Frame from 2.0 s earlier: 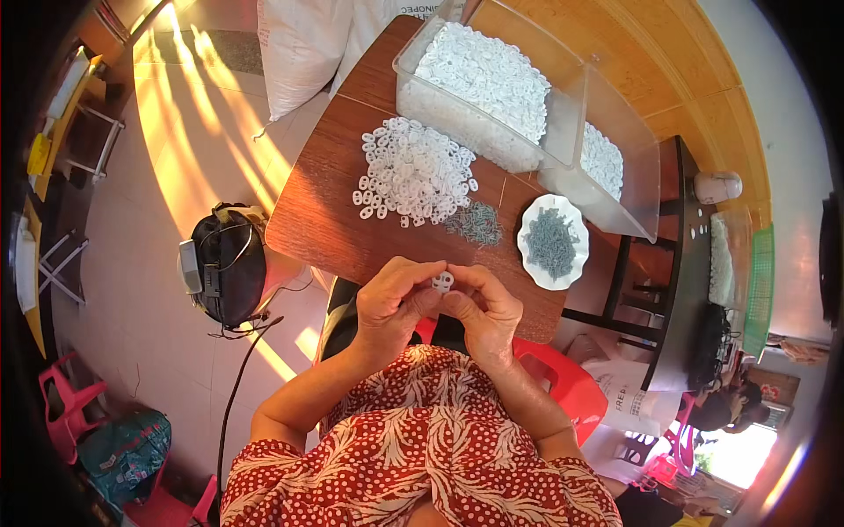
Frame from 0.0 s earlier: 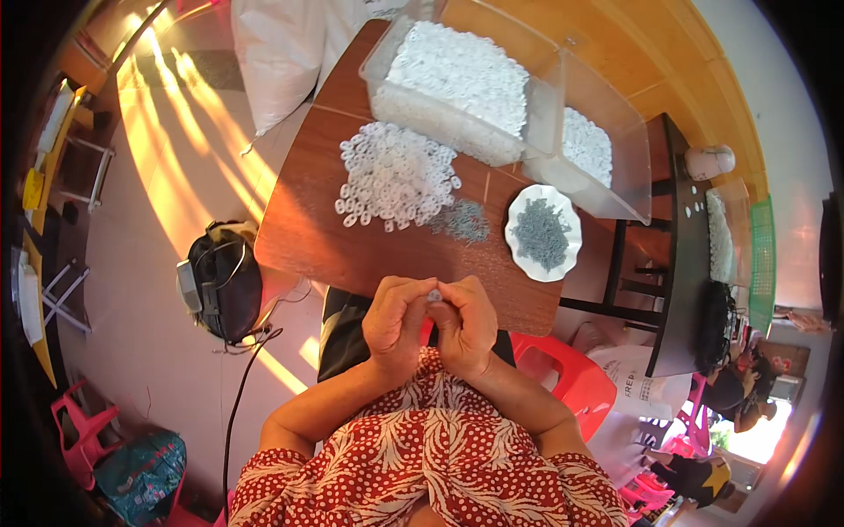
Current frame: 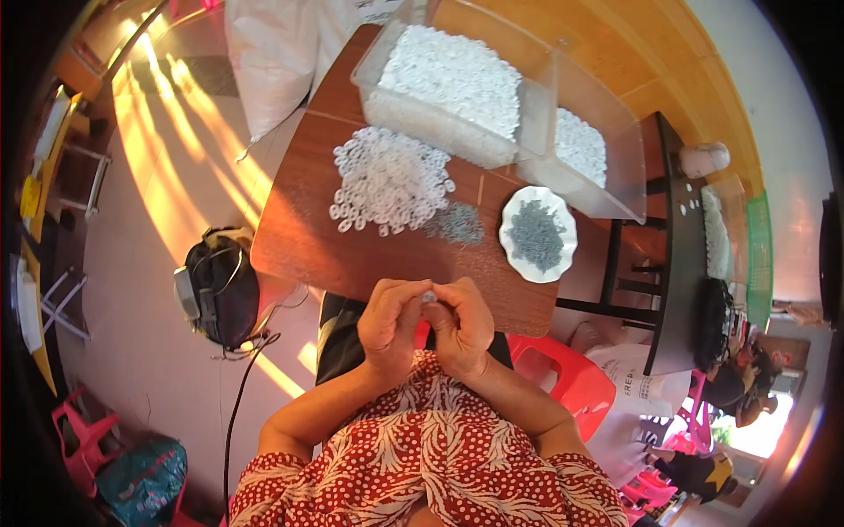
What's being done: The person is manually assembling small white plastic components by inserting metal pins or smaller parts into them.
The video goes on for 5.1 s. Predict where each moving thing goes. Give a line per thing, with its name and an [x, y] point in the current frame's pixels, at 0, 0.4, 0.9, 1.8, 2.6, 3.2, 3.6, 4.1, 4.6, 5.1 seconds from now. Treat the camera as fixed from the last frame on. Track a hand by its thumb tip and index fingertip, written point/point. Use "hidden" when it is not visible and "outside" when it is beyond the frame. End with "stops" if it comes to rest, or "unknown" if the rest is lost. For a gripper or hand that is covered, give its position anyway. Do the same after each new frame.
red plastic stool: [564, 382] [564, 382] [564, 382] [549, 389] [551, 407] [566, 407] [569, 406] [579, 404] stops
small white plastic insert: hidden hidden hidden hidden hidden hidden hidden hidden [394, 243] [411, 256]
left hand: [420, 300]/[426, 287] [377, 281]/[378, 256] [326, 235]/[327, 218] [296, 186]/[300, 164] [307, 178]/[309, 156] [324, 229]/[321, 221] [356, 237]/[353, 229] [381, 233]/[372, 233] [390, 245]/[383, 245] [409, 257]/[401, 257]
right hand: [426, 302]/[435, 291] [590, 198]/[597, 185] [568, 322]/[569, 309] [533, 426]/[542, 415] [537, 425]/[545, 412] [519, 409]/[523, 401] [514, 374]/[514, 362] [516, 339]/[514, 328] [526, 265]/[524, 256] [519, 254]/[523, 247]

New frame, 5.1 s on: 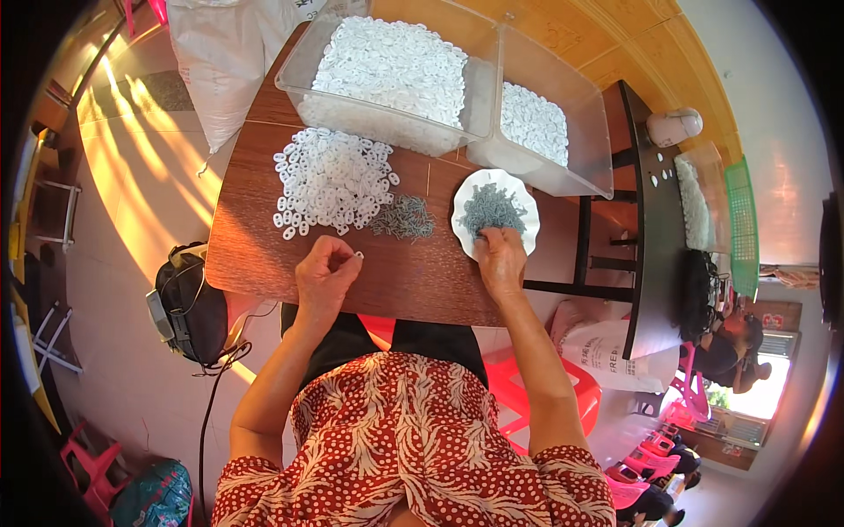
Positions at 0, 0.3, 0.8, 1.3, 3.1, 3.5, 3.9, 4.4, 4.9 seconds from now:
small white plastic insert: [359, 256] [361, 261] [357, 266] [366, 269] [377, 281] [376, 284] [376, 282] [372, 279] [369, 284]
left hand: [357, 257]/[348, 257] [357, 260]/[351, 259] [357, 266]/[357, 261] [366, 270]/[366, 265] [376, 286]/[374, 282] [374, 287]/[370, 283] stops
right hand: [480, 241]/[483, 233] [472, 229]/[474, 222] [420, 249]/[416, 242] [416, 253]/[418, 252] [394, 284]/[397, 271] [391, 284]/[394, 275] [389, 283]/[390, 273] [388, 283]/[388, 277] [376, 287]/[378, 283]

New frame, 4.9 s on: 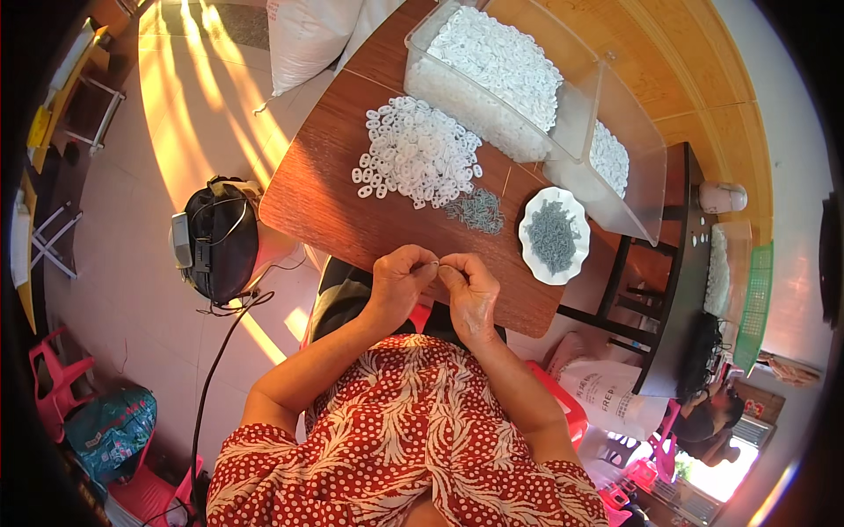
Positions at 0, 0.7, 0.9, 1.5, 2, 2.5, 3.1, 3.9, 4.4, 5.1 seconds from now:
small white plastic insert: [434, 263] [409, 240] [401, 234] [396, 230] [392, 230] [396, 229] [440, 239] [444, 252] stops
small gray metal pin: [438, 265] [415, 239] [408, 234] [401, 229] [398, 228] [401, 227] [420, 236] [450, 251] [455, 253] hidden
white oval plastic shell: hidden hidden hidden hidden hidden [418, 210] [450, 245] [463, 251] stops
left hand: [432, 264]/[434, 263] [408, 239]/[408, 242] [401, 234]/[400, 239] [393, 229]/[394, 233] [391, 229]/[391, 232] [394, 228]/[394, 230] [439, 241]/[441, 241] [440, 252]/[444, 251] [448, 257]/[450, 258] [449, 253]/[452, 257]
right hand: [442, 268]/[446, 265] [446, 219]/[444, 209] [432, 204]/[426, 194] [431, 222]/[434, 216] [411, 199]/[421, 193] [421, 216]/[429, 214] [453, 248]/[454, 234] [469, 255]/[474, 240] [473, 251]/[475, 239] [468, 252]/[464, 243]

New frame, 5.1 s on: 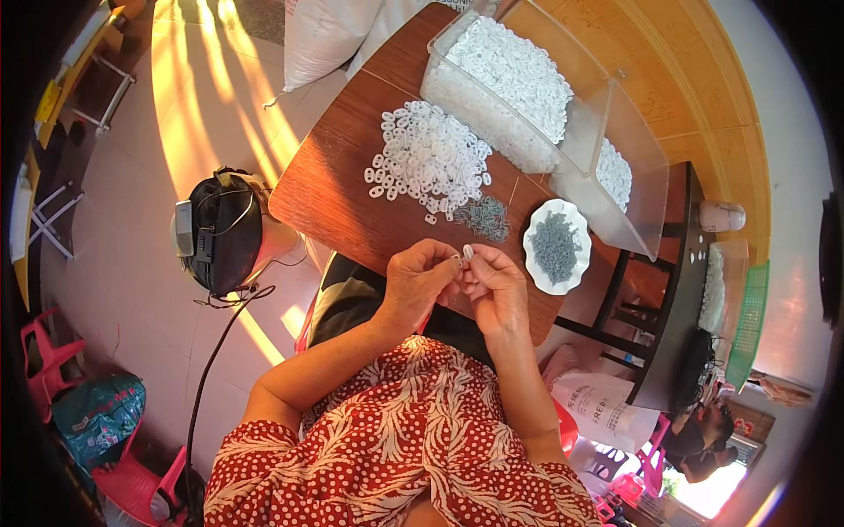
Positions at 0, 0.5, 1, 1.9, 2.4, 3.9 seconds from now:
white oval plastic shell: [468, 252] [466, 253] [460, 260] [458, 260] [460, 261] [451, 261]
left hand: [457, 256]/[460, 261] [455, 260]/[456, 261] [453, 264]/[456, 260] [454, 263]/[460, 252] [452, 267]/[462, 244] [442, 261]/[450, 249]
right hand: [475, 257]/[471, 248] [470, 261]/[475, 250] [465, 267]/[467, 257] [460, 276]/[469, 255] [462, 274]/[470, 251] [449, 270]/[459, 251]

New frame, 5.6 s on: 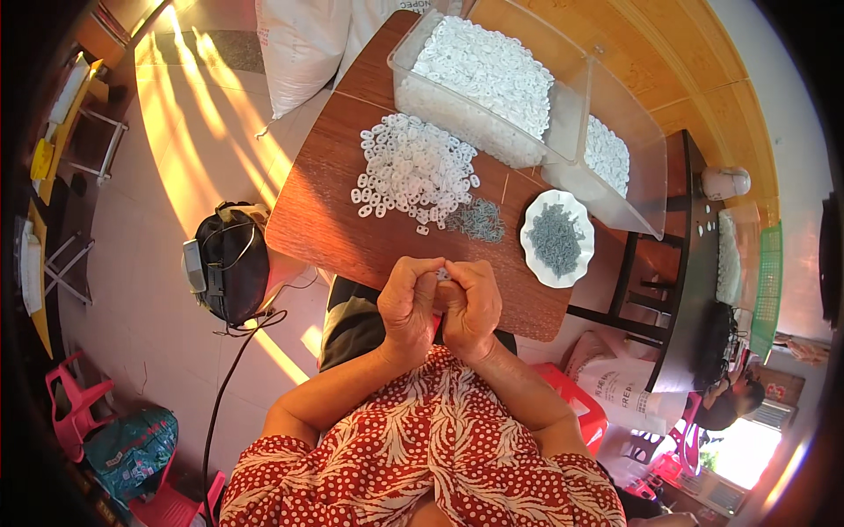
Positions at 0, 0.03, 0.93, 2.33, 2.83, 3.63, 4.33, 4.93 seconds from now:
small white plastic insert: hidden hidden hidden [414, 262] [410, 263] [415, 260] [431, 268] [433, 270]
left hand: [433, 275]/[442, 262] [433, 274]/[441, 261] [346, 224]/[344, 211] [413, 260]/[416, 259] [409, 261]/[411, 263] [412, 257]/[415, 260] [430, 265]/[433, 267] [429, 273]/[429, 272]
right hand: [443, 278]/[449, 266] [444, 279]/[450, 267] [599, 216]/[605, 204] [475, 249]/[478, 241] [465, 244]/[469, 239] [448, 251]/[452, 249] [445, 272]/[448, 262] [442, 276]/[443, 267]

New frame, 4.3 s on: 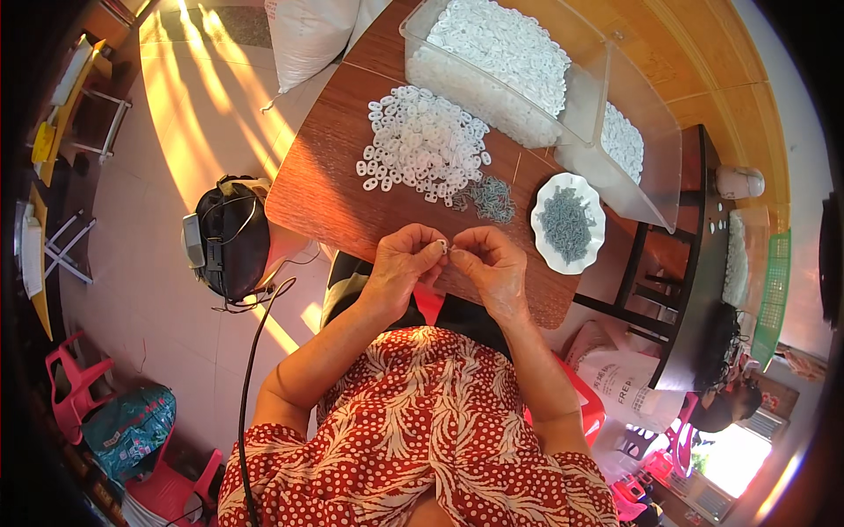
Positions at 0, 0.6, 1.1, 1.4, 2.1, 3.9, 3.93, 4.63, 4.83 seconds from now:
small white plastic insert: [442, 245] [443, 247] [441, 244] [439, 245] [431, 240] [365, 224] [365, 223] [407, 231] [407, 231]
small gray metal pin: [451, 248] [448, 249] [446, 245] [445, 247] hidden [373, 223] [373, 223] [414, 233] [414, 233]
white oval plastic shell: hidden hidden hidden hidden hidden [394, 199] [393, 203] [429, 225] [427, 229]
left hand: [441, 242]/[445, 244] [440, 250]/[439, 250] [437, 246]/[437, 246] [437, 247]/[441, 247] [429, 242]/[432, 243] [360, 225]/[365, 225] [362, 225]/[367, 224] [405, 234]/[409, 229] [405, 234]/[409, 229]
right hand: [457, 250]/[460, 240] [453, 254]/[455, 244] [452, 248]/[453, 241] [450, 252]/[451, 242] [449, 245]/[445, 244] [393, 202]/[390, 193] [395, 204]/[393, 196] [434, 226]/[429, 216] [431, 228]/[428, 219]

